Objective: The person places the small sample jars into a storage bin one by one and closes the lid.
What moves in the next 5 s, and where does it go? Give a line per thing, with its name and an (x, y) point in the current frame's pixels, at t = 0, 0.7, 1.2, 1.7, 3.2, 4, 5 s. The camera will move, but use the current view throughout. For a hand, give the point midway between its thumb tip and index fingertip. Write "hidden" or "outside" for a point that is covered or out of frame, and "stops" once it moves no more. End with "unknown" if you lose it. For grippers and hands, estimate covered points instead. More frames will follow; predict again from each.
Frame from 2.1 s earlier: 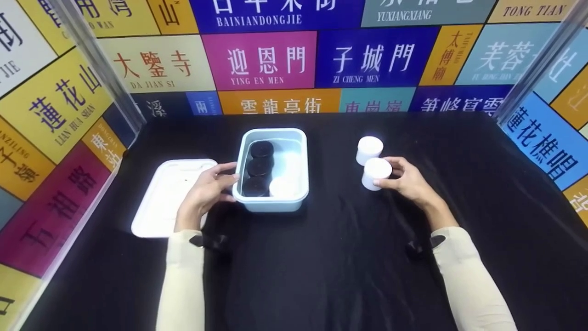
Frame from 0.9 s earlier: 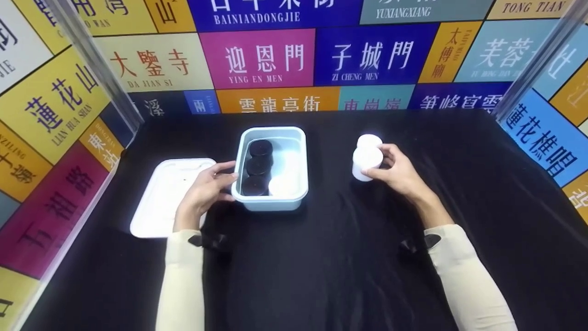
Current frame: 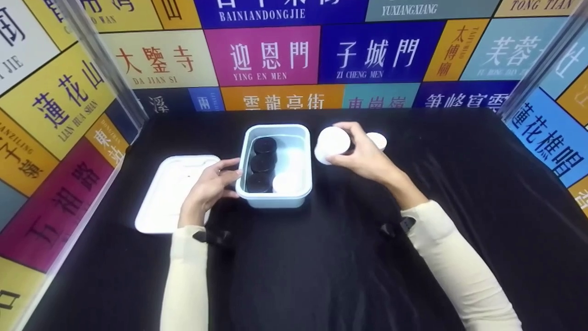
small white jar: (332, 145) (299, 139) (291, 149) (288, 157) (288, 164) stops
right hand: (337, 140) (302, 135) (297, 143) (297, 154) (301, 143) (354, 126) (377, 137)

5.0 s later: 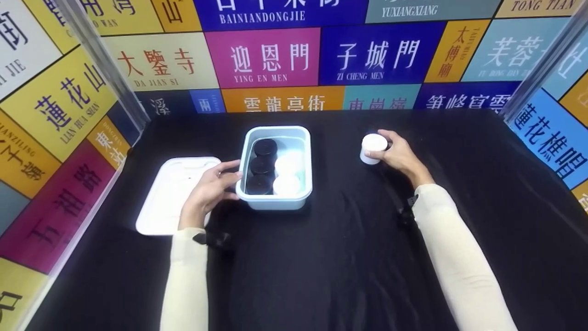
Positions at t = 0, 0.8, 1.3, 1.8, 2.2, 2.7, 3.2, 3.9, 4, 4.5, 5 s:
small white jar: (373, 149) (360, 136) (338, 129) (312, 126) (296, 126) (286, 134) (284, 135) (285, 142) (285, 142) (286, 147) (287, 147)
right hand: (378, 139) (364, 127) (342, 119) (318, 118) (300, 119) (290, 127) (291, 129) (294, 138) stops

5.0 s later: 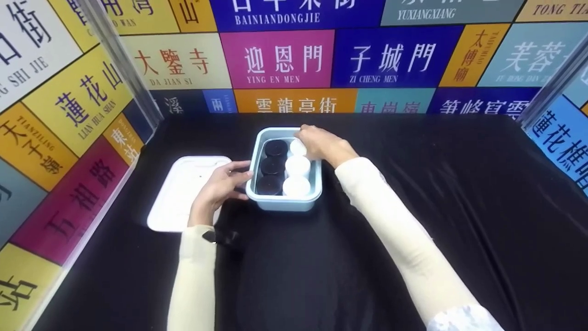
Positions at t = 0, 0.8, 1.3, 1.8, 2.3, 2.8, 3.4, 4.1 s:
white rectangular bin lid: (189, 193) (189, 193) (192, 193) (192, 198) (190, 190) (194, 167) (236, 109) (267, 121)
left hand: (258, 164) (194, 163) (171, 174) (166, 193) (165, 182) (164, 159) (187, 111) (234, 120)
right hand: (306, 143) (261, 141) (229, 199) (232, 203) (233, 202) (239, 176) (294, 112) (322, 113)

